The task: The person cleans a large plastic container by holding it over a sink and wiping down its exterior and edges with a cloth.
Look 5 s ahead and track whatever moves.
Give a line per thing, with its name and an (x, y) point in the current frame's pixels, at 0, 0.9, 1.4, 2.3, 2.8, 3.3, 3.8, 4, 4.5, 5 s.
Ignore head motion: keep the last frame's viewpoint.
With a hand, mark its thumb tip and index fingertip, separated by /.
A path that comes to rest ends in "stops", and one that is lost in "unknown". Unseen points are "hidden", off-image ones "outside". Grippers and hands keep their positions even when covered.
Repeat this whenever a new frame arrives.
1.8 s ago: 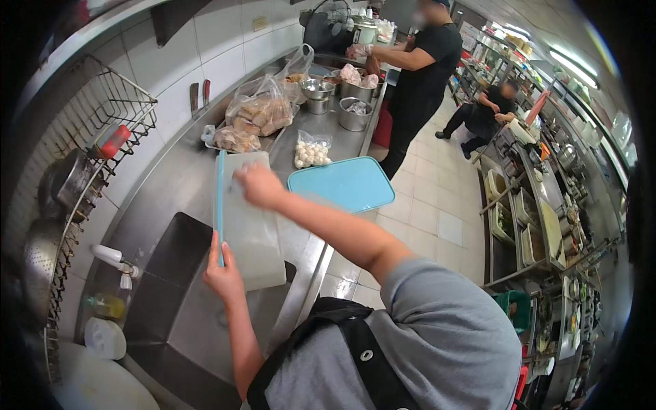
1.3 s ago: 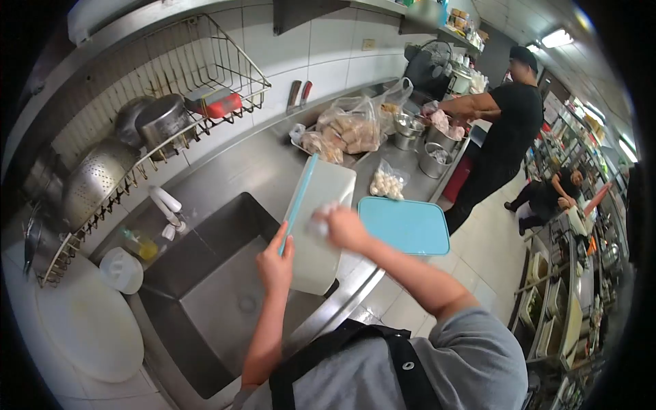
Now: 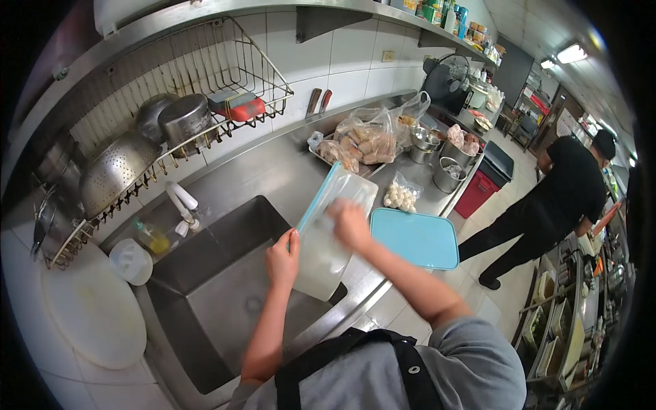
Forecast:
blue and white cloth: (330, 214) (340, 256) (345, 231) (345, 195) (335, 208) (380, 186) (379, 201) (366, 214) (380, 195) (331, 246)
left hand: (295, 233)/(291, 228) (303, 235)/(295, 227) (304, 239)/(295, 231) (305, 235)/(298, 231) (304, 236)/(299, 231) (312, 235)/(304, 227) (311, 233)/(301, 222) (310, 237)/(301, 225) (309, 230)/(300, 220) (311, 230)/(302, 219)
right hand: (334, 224)/(326, 215) (339, 255)/(339, 247) (345, 234)/(347, 222) (348, 206)/(339, 192) (338, 218)/(327, 204) (382, 187)/(383, 178) (368, 205)/(373, 196) (365, 218)/(363, 209) (382, 202)/(376, 189) (348, 228)/(336, 221)

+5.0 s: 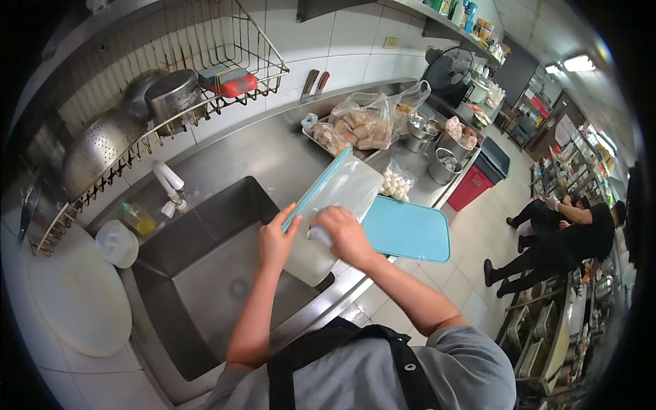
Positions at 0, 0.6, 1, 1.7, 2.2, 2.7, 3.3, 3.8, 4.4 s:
translucent plastic container with blue rim: (329, 215) (329, 218) (330, 217) (342, 209) (339, 208) stops
blue and white cloth: (320, 233) (353, 169) (329, 198) (341, 214) (318, 219) (340, 174) (318, 223) (326, 196) (323, 195)
left hand: (300, 215)/(290, 203) (299, 218)/(294, 209) (295, 226)/(291, 213) (312, 232)/(306, 240) (319, 234)/(310, 236) (321, 238)/(310, 240) (312, 232)/(302, 235) stops
right hand: (339, 215)/(326, 206) (355, 181)/(352, 171) (333, 202)/(328, 189) (347, 216)/(341, 206) (317, 220)/(316, 209) (343, 182)/(339, 169) (318, 218)/(312, 209) (328, 198)/(319, 191) (324, 201)/(316, 195)

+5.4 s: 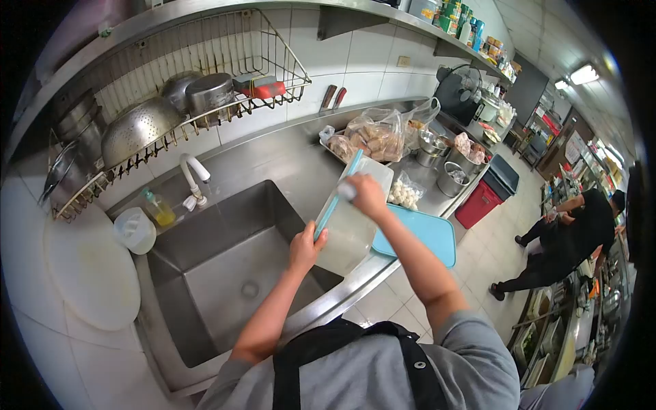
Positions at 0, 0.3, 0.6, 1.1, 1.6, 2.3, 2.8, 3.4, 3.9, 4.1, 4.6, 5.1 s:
translucent plastic container with blue rim: (352, 213) (355, 209) (355, 209) (341, 210) (343, 216) (336, 235) (351, 215) (356, 208) (353, 211) (356, 209) (353, 207) (348, 206)
blue and white cloth: (346, 191) (331, 210) (333, 197) (340, 201) (343, 196) (339, 201) (333, 201) (350, 177) (357, 156) (339, 202) (353, 176) (354, 163)
left hand: (326, 231)/(316, 233) (335, 225)/(322, 215) (340, 224)/(319, 192) (334, 214)/(325, 198) (332, 211)/(328, 204) (330, 213)/(325, 207) (330, 212)/(326, 200) (333, 218)/(323, 203) (333, 221)/(324, 207) (331, 223)/(325, 206) (333, 224)/(329, 207) (334, 221)/(330, 204)
right hand: (347, 192)/(346, 183) (331, 209)/(328, 200) (329, 197)/(329, 187) (351, 197)/(344, 187) (296, 344)/(284, 335) (271, 393)/(262, 389) (334, 209)/(327, 198) (352, 182)/(350, 169) (360, 158)/(358, 149) (345, 199)/(341, 186) (356, 174)/(355, 168) (358, 165)/(358, 156)

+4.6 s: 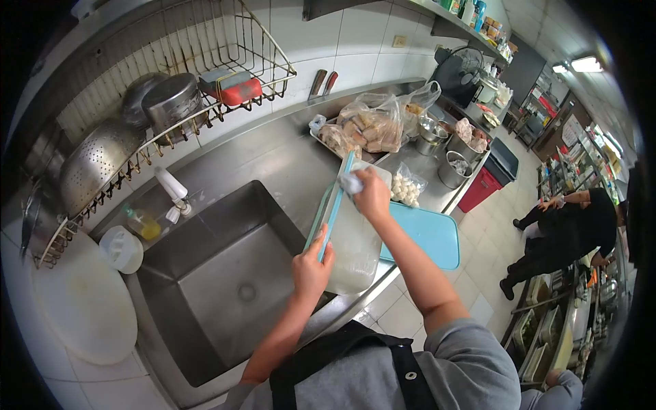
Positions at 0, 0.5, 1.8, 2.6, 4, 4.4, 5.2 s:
blue and white cloth: (351, 182) (351, 165) (347, 186) (337, 229) (351, 225) (369, 197) (371, 172)
left hand: (329, 246)/(324, 226) (331, 244)/(326, 225) (327, 244)/(320, 228) (325, 242)/(316, 234) (323, 237)/(315, 232) (324, 237)/(317, 229) (315, 233)/(317, 228)
right hand: (354, 181)/(353, 173) (355, 168)/(355, 157) (349, 190)/(348, 179) (337, 233)/(337, 219) (350, 226)/(351, 217) (369, 203)/(367, 191) (371, 180)/(367, 171)

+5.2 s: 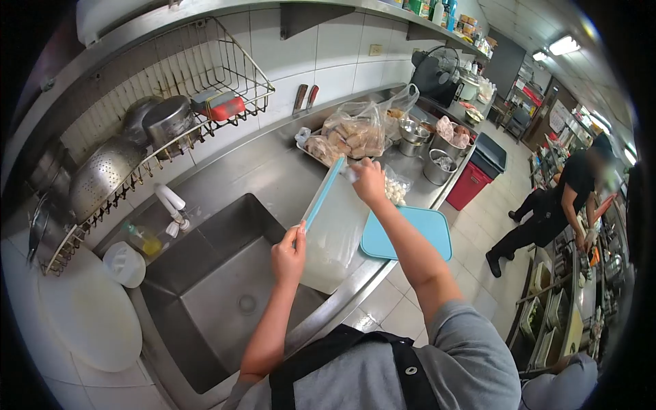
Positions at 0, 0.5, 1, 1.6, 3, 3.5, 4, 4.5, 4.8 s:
translucent plastic container with blue rim: (334, 225) (330, 222) (331, 222) (332, 226) (331, 226) (331, 224) (318, 225) (311, 226) (313, 227)
blue and white cloth: (352, 173) (334, 202) (321, 242) (381, 187) (330, 213) (332, 182) (325, 195) (314, 228) (308, 231)
left hand: (302, 230)/(304, 226) (302, 228)/(298, 223) (298, 226)/(294, 232) (307, 224)/(299, 228) (304, 225)/(294, 226) (307, 239)/(298, 247) (287, 211)/(273, 226) (271, 214)/(264, 223) (271, 227)/(266, 232)
right hand: (353, 181)/(348, 172) (339, 206)/(334, 197) (321, 244)/(316, 239) (381, 198)/(379, 185) (333, 219)/(324, 207) (332, 188)/(331, 175) (324, 201)/(316, 187) (314, 229)/(303, 225) (307, 236)/(296, 230)

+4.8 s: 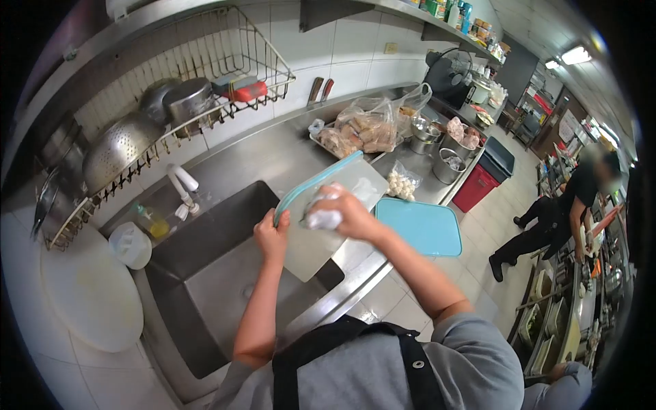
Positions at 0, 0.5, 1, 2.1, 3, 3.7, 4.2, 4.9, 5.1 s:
translucent plastic container with blue rim: (326, 212) (329, 215) (332, 214) (338, 203) stops
blue and white cloth: (323, 213) (317, 218) (323, 212) (345, 176) (321, 213) (322, 210) (330, 191) (327, 211) (345, 179)
left hand: (285, 209)/(279, 215) (291, 218)/(285, 225) (292, 219)/(287, 224) (322, 242)/(307, 232) (319, 226)/(309, 219) (315, 221)/(307, 224) stops
right hand: (322, 219)/(312, 211) (322, 219)/(311, 210) (325, 217)/(313, 210) (344, 181)/(338, 170) (320, 213)/(317, 204) (324, 211)/(316, 203) (332, 193)/(329, 185) (333, 212)/(321, 204) (341, 192)/(333, 181)

